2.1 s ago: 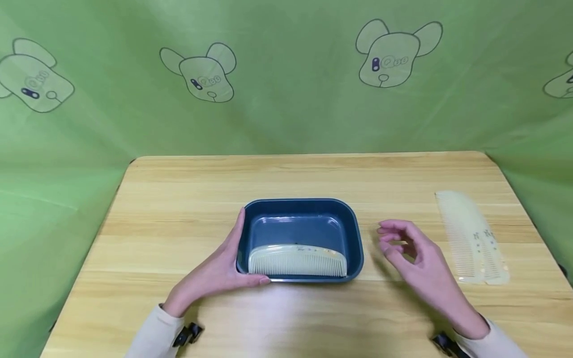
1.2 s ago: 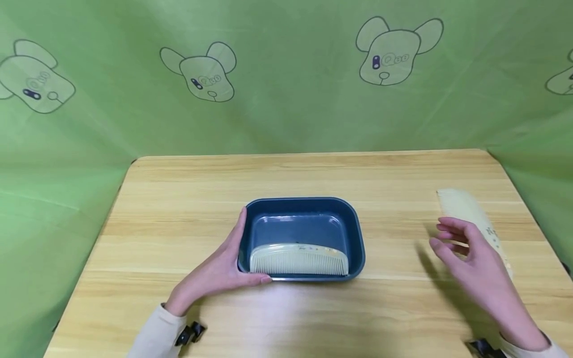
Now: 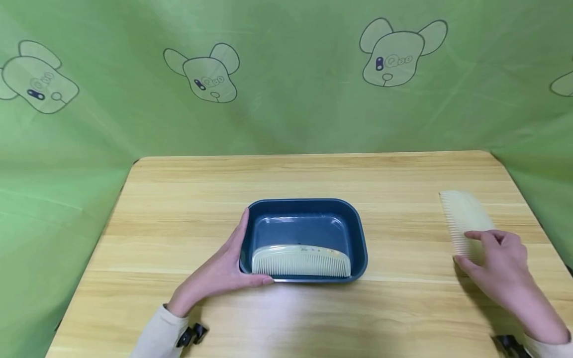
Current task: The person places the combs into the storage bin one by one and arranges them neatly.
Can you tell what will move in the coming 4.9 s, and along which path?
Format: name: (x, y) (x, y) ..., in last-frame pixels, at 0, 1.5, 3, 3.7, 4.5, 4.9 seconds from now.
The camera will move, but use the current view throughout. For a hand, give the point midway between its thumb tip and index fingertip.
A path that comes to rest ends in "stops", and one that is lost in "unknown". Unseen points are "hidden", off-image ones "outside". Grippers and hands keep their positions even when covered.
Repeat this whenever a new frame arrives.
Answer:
cream plastic comb: (462, 231) (448, 230) (389, 219) (352, 232) (315, 243) (311, 247)
right hand: (473, 245) (474, 231) (424, 223) (392, 232) (358, 240) (350, 241)

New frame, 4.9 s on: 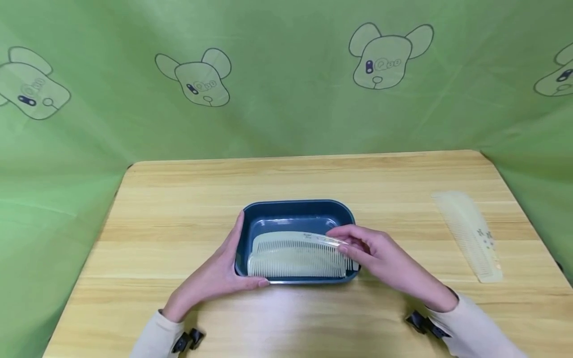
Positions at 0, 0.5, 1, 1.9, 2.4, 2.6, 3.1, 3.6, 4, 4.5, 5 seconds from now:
cream plastic comb: (304, 248) (299, 257) (297, 261) stops
right hand: (344, 242) (337, 245) (335, 248) (333, 249) (332, 249) (332, 249) (332, 248) (337, 247) (345, 243) (360, 238) (371, 237)

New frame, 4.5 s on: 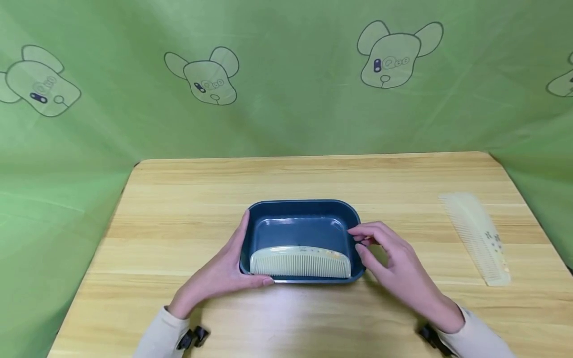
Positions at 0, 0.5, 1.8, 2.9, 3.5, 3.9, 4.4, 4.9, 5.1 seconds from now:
cream plastic comb: (475, 239) (475, 239) (475, 239) (475, 239) (475, 239) (470, 228) stops
right hand: (366, 238) (377, 237) (426, 230) (469, 228) (478, 233) (488, 234) (491, 233) stops

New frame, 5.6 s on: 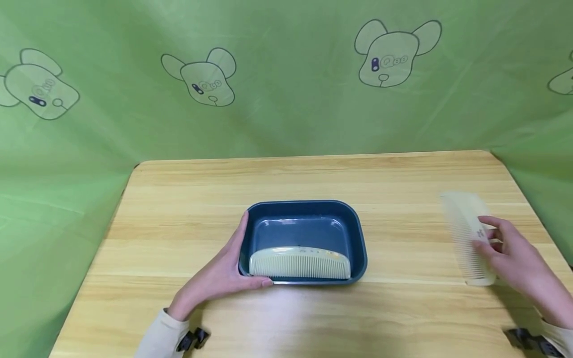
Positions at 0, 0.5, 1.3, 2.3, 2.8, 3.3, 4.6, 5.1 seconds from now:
cream plastic comb: (468, 237) (451, 232) (423, 228) (373, 237) (347, 243) (325, 254) (302, 261) (299, 261)
right hand: (487, 227) (469, 226) (449, 223) (407, 233) (386, 237) (363, 244) (335, 248) (333, 250)

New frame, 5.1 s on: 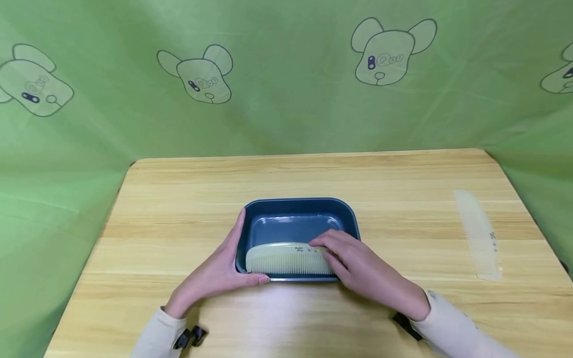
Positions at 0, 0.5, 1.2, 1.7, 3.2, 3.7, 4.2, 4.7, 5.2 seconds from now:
cream plastic comb: (479, 235) (479, 235) (479, 235) (479, 235) (479, 235) (479, 235) (479, 235) (479, 235) (477, 222)
right hand: (329, 248) (324, 248) (327, 242) (339, 238) (417, 219) (444, 218) (459, 220) (475, 226) (483, 235)

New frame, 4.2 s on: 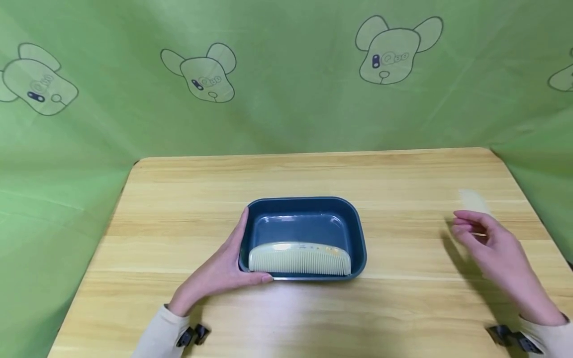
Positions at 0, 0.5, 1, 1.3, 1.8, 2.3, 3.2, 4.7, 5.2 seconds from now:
cream plastic comb: (474, 202) (474, 202) (483, 222) (485, 233) (481, 229) (469, 226) (448, 218) (371, 225) (343, 235)
right hand: (464, 220) (480, 226) (488, 236) (499, 230) (496, 223) (486, 216) (469, 215) (399, 222) (373, 230)

